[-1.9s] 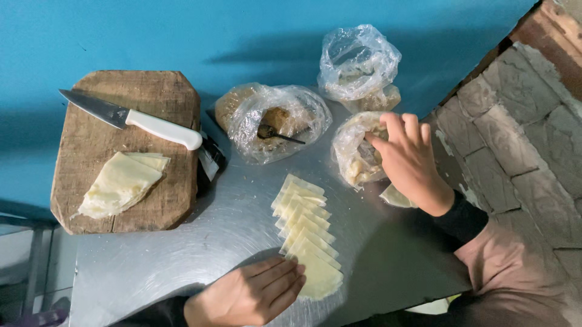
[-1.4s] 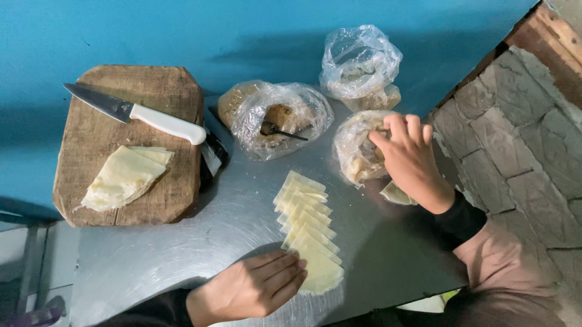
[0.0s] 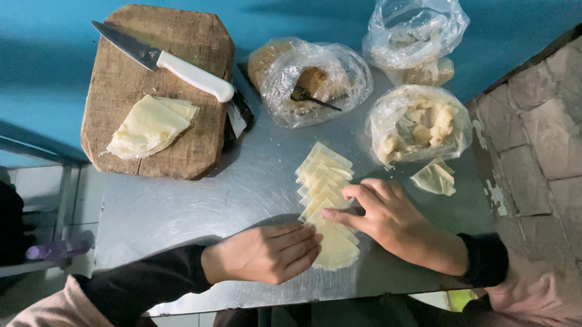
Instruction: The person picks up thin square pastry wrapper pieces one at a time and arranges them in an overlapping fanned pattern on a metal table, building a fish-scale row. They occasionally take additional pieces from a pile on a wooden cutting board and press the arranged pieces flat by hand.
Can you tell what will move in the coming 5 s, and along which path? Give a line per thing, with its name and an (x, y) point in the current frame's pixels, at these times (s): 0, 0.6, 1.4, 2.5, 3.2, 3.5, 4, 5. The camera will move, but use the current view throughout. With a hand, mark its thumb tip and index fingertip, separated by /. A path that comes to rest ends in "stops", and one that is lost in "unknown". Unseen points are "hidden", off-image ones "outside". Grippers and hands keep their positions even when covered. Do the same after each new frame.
left hand: (296, 257)/(312, 243) (296, 257)/(311, 243) (293, 256)/(311, 244) (300, 263)/(315, 250) (301, 257)/(317, 245) (299, 255)/(315, 243) (299, 254)/(316, 238) (301, 244)/(320, 226)
right hand: (357, 220)/(323, 209) (394, 164)/(361, 165) (423, 117)/(411, 111) (361, 206)/(330, 210) (363, 210)/(335, 199) (366, 205)/(340, 192) (359, 208)/(332, 201) (443, 132)/(424, 121)

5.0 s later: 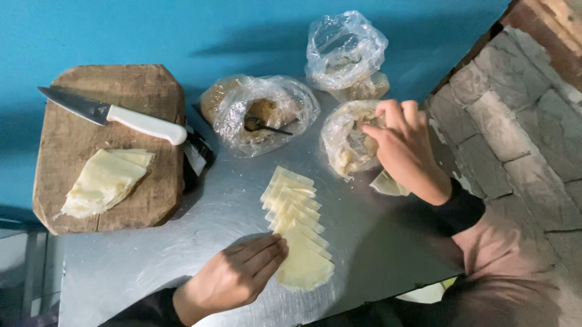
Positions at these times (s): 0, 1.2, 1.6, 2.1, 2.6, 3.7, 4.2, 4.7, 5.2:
left hand: (266, 268)/(282, 246) (267, 270)/(282, 247) (267, 261)/(279, 240) (286, 264)/(282, 244) (278, 259)/(280, 239) (280, 246)/(286, 215) (279, 244)/(287, 208) (281, 247)/(291, 217) (273, 240)/(279, 216)
right hand: (381, 135)/(363, 127) (327, 212)/(292, 212) (328, 200)/(299, 199) (320, 206)/(287, 211) (317, 186)/(286, 194) (317, 190)/(291, 198) (392, 134)/(372, 133) (363, 135)/(368, 139) (384, 134)/(364, 135)

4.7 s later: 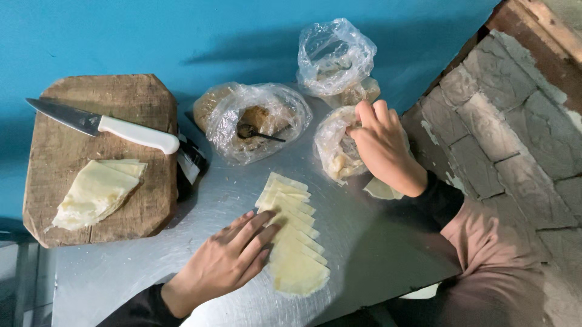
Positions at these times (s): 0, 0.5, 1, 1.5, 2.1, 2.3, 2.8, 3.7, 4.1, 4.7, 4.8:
left hand: (268, 254)/(277, 222) (259, 247)/(265, 222) (261, 248)/(271, 217) (257, 243)/(269, 211) (255, 242)/(268, 210) (254, 242)/(267, 209) (249, 249)/(265, 209) (260, 250)/(280, 214) (263, 251)/(280, 218) (260, 249)/(273, 215) (259, 250)/(272, 216)
right hand: (353, 134)/(357, 138) (374, 132)/(352, 133) (314, 193)/(282, 198) (305, 186)/(277, 188) (304, 189)/(271, 197) (305, 180)/(271, 190) (304, 164)/(268, 171) (370, 137)/(354, 129) (363, 140)/(355, 139) (338, 169)/(313, 172) (323, 183)/(296, 182)

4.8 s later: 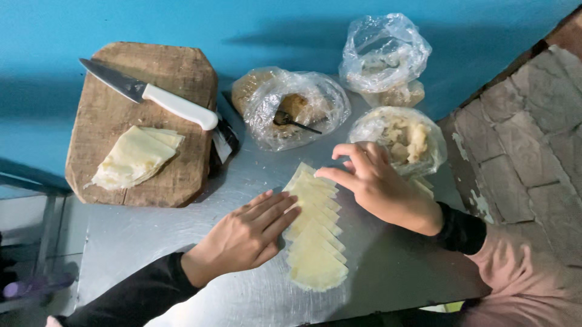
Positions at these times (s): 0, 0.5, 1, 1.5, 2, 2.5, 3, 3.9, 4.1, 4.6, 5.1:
left hand: (275, 238)/(295, 205) (271, 233)/(289, 197) (271, 232)/(288, 196) (271, 242)/(293, 213) (269, 241)/(292, 210) (270, 239)/(292, 209) (269, 246)/(291, 215) (273, 258)/(294, 233) (272, 258)/(293, 234) (271, 258)/(289, 231) (259, 266)/(277, 253)
right hand: (354, 178)/(325, 172) (330, 174)/(296, 168) (328, 153)/(298, 146) (332, 192)/(296, 193) (335, 173)/(297, 170) (332, 155)/(300, 149) (323, 175)/(291, 170) (338, 215)/(299, 210) (340, 213)/(305, 206) (338, 205)/(316, 197) (286, 152)/(290, 130)

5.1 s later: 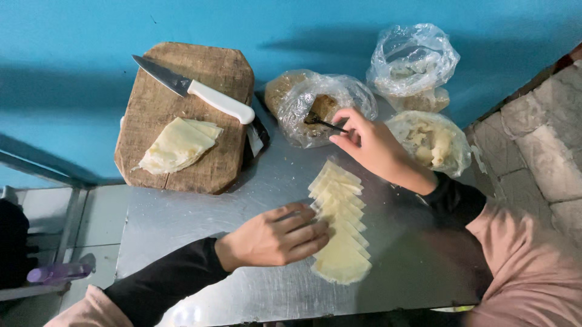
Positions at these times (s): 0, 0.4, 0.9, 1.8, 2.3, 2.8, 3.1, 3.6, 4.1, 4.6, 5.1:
small black spoon: (326, 124) (320, 109) (321, 116) (365, 177) (360, 260) (360, 272) (360, 279) (369, 268) (364, 134) (324, 124) (324, 124)
left hand: (306, 243)/(326, 231) (291, 258)/(311, 250) (291, 270)/(311, 271) (305, 282)/(308, 252) (310, 280)/(321, 271) (323, 284)/(332, 272) (319, 288)/(333, 277) (320, 290)/(332, 281) (321, 293)/(339, 280) (333, 291)/(351, 279) (334, 302)/(347, 289)
right hand: (332, 141)/(337, 120) (323, 109)/(318, 109) (329, 110)/(317, 113) (408, 173)/(389, 178) (405, 265)/(387, 262) (410, 302)/(396, 290) (411, 314)/(392, 300) (418, 286)/(398, 278) (401, 149)/(385, 143) (361, 146)/(362, 117) (395, 297)/(386, 285)

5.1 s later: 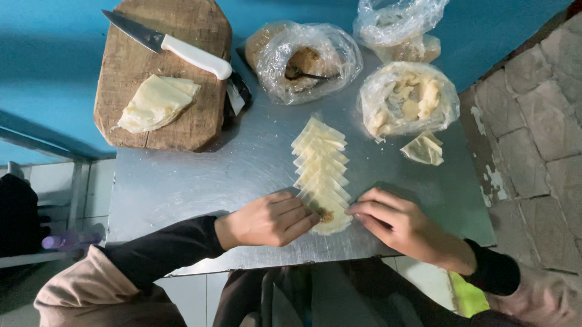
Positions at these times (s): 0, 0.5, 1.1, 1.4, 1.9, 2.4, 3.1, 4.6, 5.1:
thin pale yellow pastry wrapper: (328, 213) (326, 216) (324, 219) (323, 216) (324, 216) (328, 214) (328, 201) (326, 195) (323, 196)
left hand: (304, 226)/(315, 214) (304, 238)/(314, 226) (309, 244)/(312, 225) (297, 235)/(311, 225) (305, 235)/(314, 221) (315, 242)/(313, 216) (319, 208)/(325, 194) (314, 186)/(311, 179) (311, 182)/(308, 175)
right hand: (360, 222)/(351, 211) (356, 232)/(358, 220) (342, 235)/(338, 221) (340, 233)/(329, 222) (347, 236)/(329, 224) (352, 237)/(340, 225) (342, 209)/(337, 198) (341, 183)/(336, 174) (339, 182)/(332, 169)

